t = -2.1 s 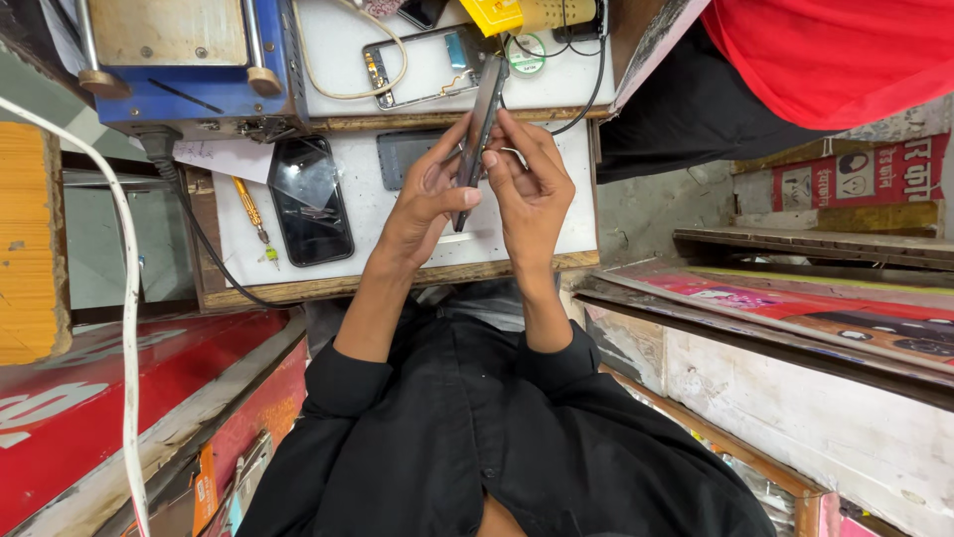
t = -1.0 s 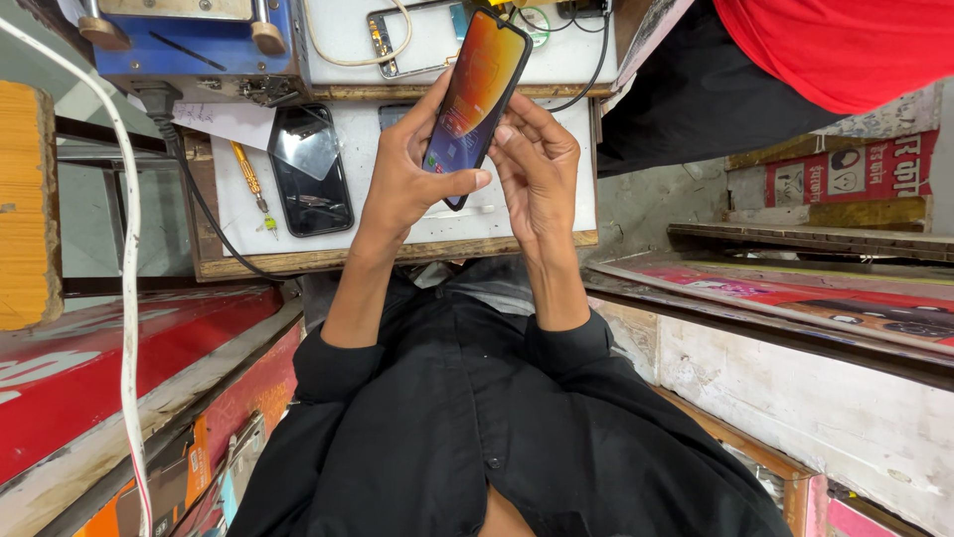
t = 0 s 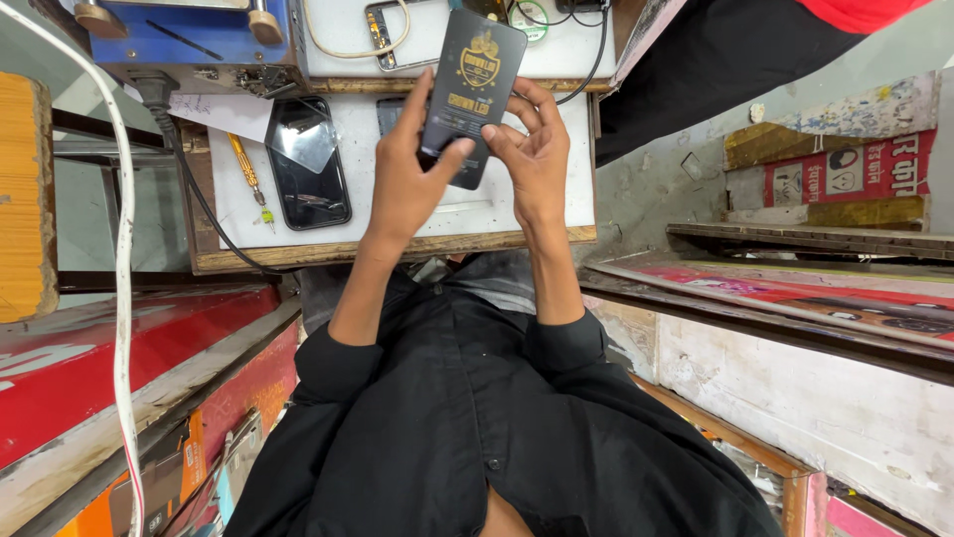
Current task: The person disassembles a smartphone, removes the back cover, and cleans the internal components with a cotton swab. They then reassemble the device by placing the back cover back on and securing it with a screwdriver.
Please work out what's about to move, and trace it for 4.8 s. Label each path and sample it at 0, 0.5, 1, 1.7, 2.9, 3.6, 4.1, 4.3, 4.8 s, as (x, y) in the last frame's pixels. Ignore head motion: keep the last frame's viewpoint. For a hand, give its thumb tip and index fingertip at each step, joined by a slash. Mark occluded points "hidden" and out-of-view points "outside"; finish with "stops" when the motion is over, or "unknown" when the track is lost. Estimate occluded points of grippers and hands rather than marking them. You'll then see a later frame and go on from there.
black smartphone with open back: (471, 97) (522, 154) (540, 137) (523, 106) (517, 43) (505, 22) (499, 36) (502, 39) (552, 75)
left hand: (472, 146)/(430, 65) (502, 186)/(518, 168) (495, 152)/(488, 138) (480, 100)/(478, 109) (463, 33)/(471, 44) (474, 67)/(467, 56) (473, 90)/(460, 78) (481, 88)/(471, 86) (405, 82)/(410, 74)
right hand: (480, 124)/(508, 71) (543, 162)/(524, 162) (541, 146)/(543, 122) (514, 115)/(526, 89) (561, 18)/(547, 19) (514, 27)/(517, 1) (505, 47)/(508, 27) (511, 40)/(510, 24) (568, 67)/(575, 56)

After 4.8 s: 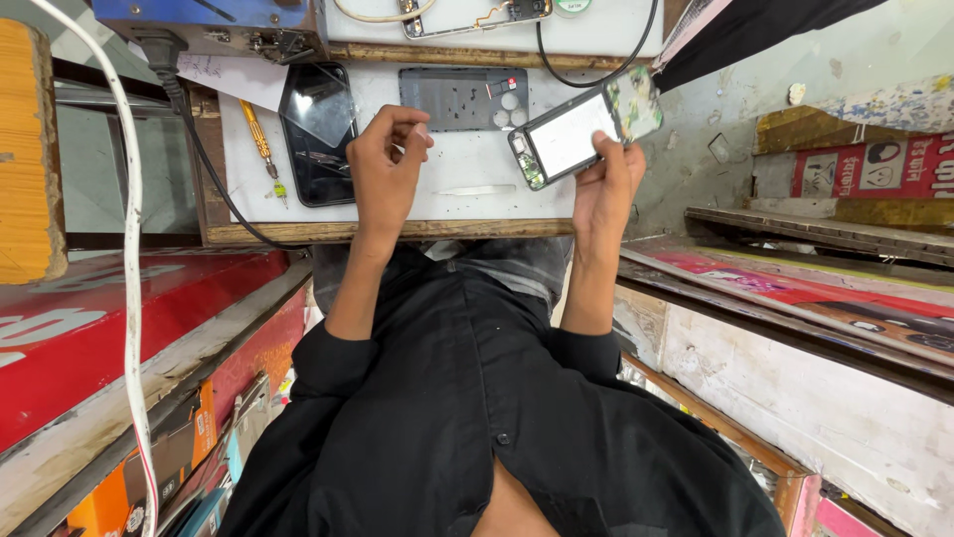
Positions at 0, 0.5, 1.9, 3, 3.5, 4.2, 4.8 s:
black smartphone with open back: (584, 128) (539, 156) (551, 174) (526, 192) (481, 192) (475, 192) (477, 182)
silver tweezers: (477, 189) hidden hidden (402, 137) (386, 133) stops
left hand: (420, 130)/(426, 121) (500, 171)/(499, 150) (499, 192)/(501, 163) (401, 169)/(398, 165) (399, 167)/(391, 150) (422, 181)/(414, 165) (431, 180)/(427, 162)
right hand: (604, 125)/(611, 108) (551, 159)/(560, 137) (586, 163)/(588, 144) (545, 199)/(577, 152) (497, 195)/(522, 149) (497, 224)/(512, 156) (501, 219)/(518, 148)

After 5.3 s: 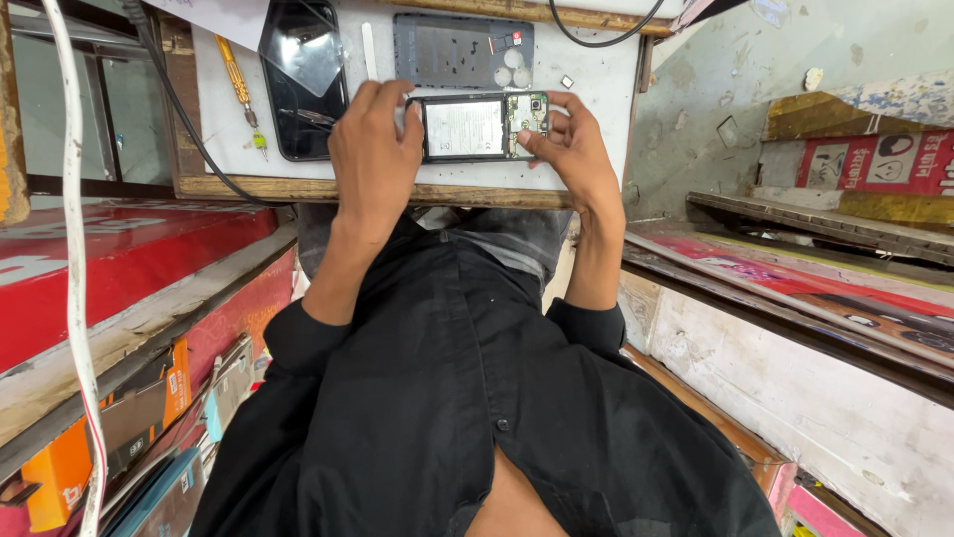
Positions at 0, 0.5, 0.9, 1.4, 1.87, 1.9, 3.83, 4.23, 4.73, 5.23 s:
black smartphone with open back: (477, 127) (466, 129) (502, 151) (552, 180) (490, 134) (488, 135) (462, 130) stops
hollow phone mid-frame with blue patch: hidden hidden hidden hidden hidden hidden hidden (569, 75) (609, 146) (612, 163)
white card with yellow print and QR code: hidden hidden hidden (469, 127) (408, 125) (408, 125) hidden hidden hidden hidden
right hand: (516, 133)/(532, 92) (499, 118)/(502, 88) (540, 144)/(555, 101) (595, 180)/(591, 139) (530, 137)/(534, 106) (527, 137)/(532, 106) (564, 91)/(554, 57) (643, 101)/(620, 74) (699, 177)/(698, 122) (705, 197)/(702, 146)

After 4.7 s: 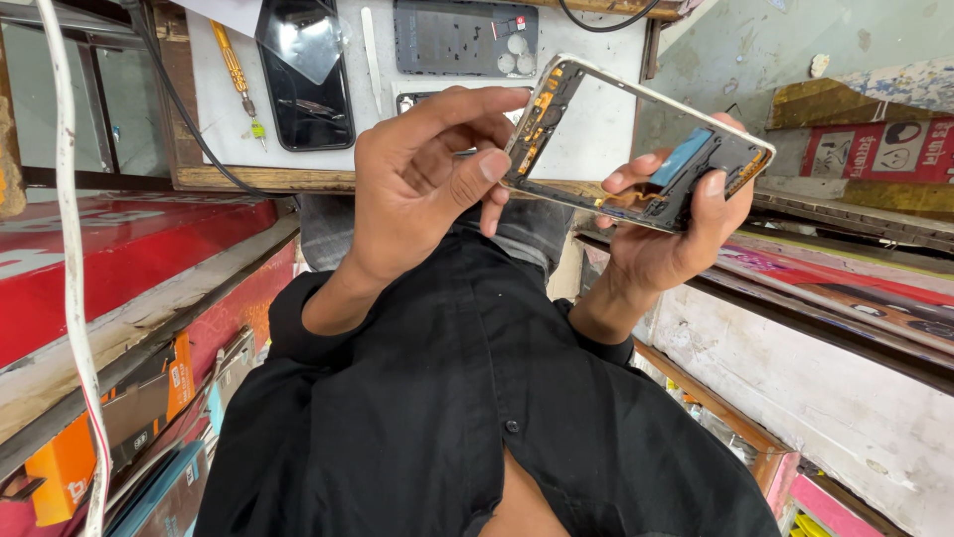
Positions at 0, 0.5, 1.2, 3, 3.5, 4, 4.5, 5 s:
hollow phone mid-frame with blue patch: (637, 146) (637, 167) (542, 246) (613, 143) (606, 138) (588, 164) stops
clear spray bottle: hidden hidden hidden hidden hidden (525, 103) (525, 226) (527, 223)
white toothbrush: hidden hidden hidden hidden hidden (473, 69) (481, 153) (484, 172)
left hand: (500, 160)/(515, 103) (501, 166)/(515, 116) (486, 167)/(514, 142) unknown
right hand: (724, 176)/(723, 118) (732, 196)/(728, 143) (662, 172)/(550, 167) (652, 86)/(645, 77) (639, 89)/(661, 70) (521, 178)/(588, 105) (529, 244)/(559, 127) (522, 213)/(571, 139)

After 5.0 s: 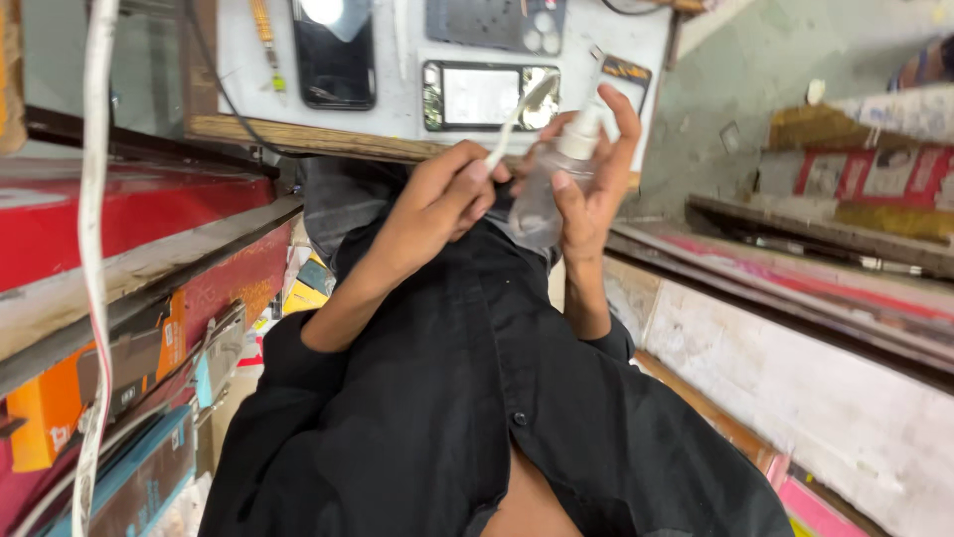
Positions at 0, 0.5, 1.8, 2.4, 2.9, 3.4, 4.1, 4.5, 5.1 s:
hollow phone mid-frame with blue patch: (623, 82) (623, 82) (623, 82) (623, 82) (623, 82) (610, 154) (592, 258) (572, 258) (585, 263)
clear spray bottle: (552, 182) (636, 252) (729, 163) hidden hidden hidden hidden hidden hidden
white toothbrush: (511, 127) (650, 197) (627, 217) (589, 232) (596, 258) (559, 207) (564, 183) (523, 172) (544, 159)
left hand: (482, 166)/(500, 184) (620, 200)/(616, 225) (629, 216)/(617, 235) (588, 234)/(584, 241) (559, 250)/(578, 245) (534, 221)/(546, 207) (483, 180)/(547, 162) (460, 152)/(516, 150) (493, 128)/(545, 143)
right hand: (548, 170)/(604, 96) (622, 228)/(691, 213) (690, 153)/(783, 135) unknown

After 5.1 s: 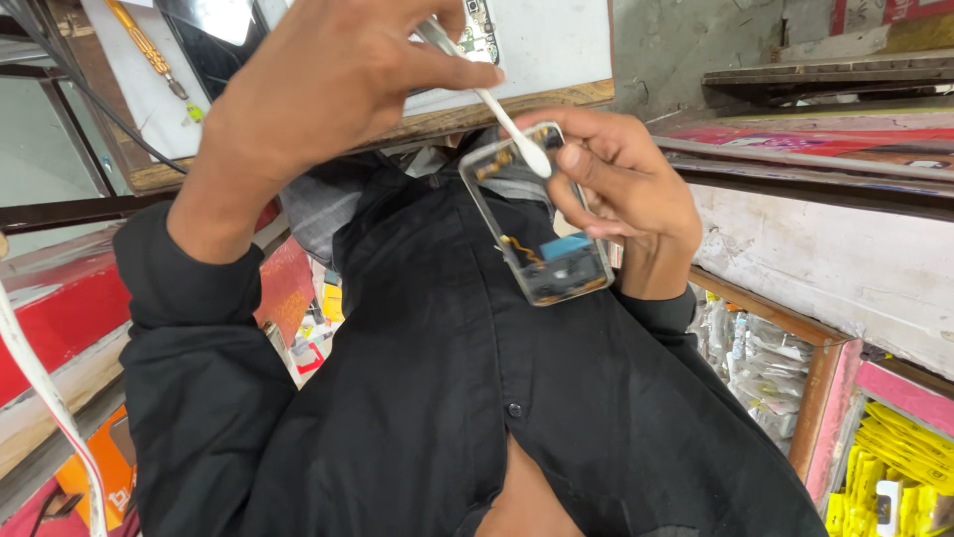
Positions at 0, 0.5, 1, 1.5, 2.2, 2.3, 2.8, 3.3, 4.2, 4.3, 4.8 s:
hollow phone mid-frame with blue patch: (535, 216) (574, 246) (595, 197) (607, 175) (599, 175) (591, 181) (607, 172) (626, 105) (638, 61) (638, 64) (637, 44)
white toothbrush: (489, 98) (507, 122) (529, 79) (497, 89) (497, 72) (521, 45) (509, 74) outside (592, 66) (579, 54) (598, 63)
left hand: (423, 81)/(483, 80) (440, 107)/(506, 103) (434, 61)/(506, 60) (418, 61)/(491, 57) (411, 36)/(492, 40) (409, 20)/(498, 24) (417, 32)/(496, 29) (423, 60)/outside (522, 123)/(580, 50) (520, 124)/(577, 52) (518, 121)/(588, 56)
right hand: (561, 152)/(509, 141) (570, 158)/(517, 177) (594, 108)/(541, 124) (618, 73)/(562, 96) (603, 76)/(546, 96) (594, 76)/(538, 97) (620, 68)/(559, 85) (651, 64)/(648, 49) (660, 44)/(682, 64) (652, 38)/(677, 59) (653, 22)/(674, 47)

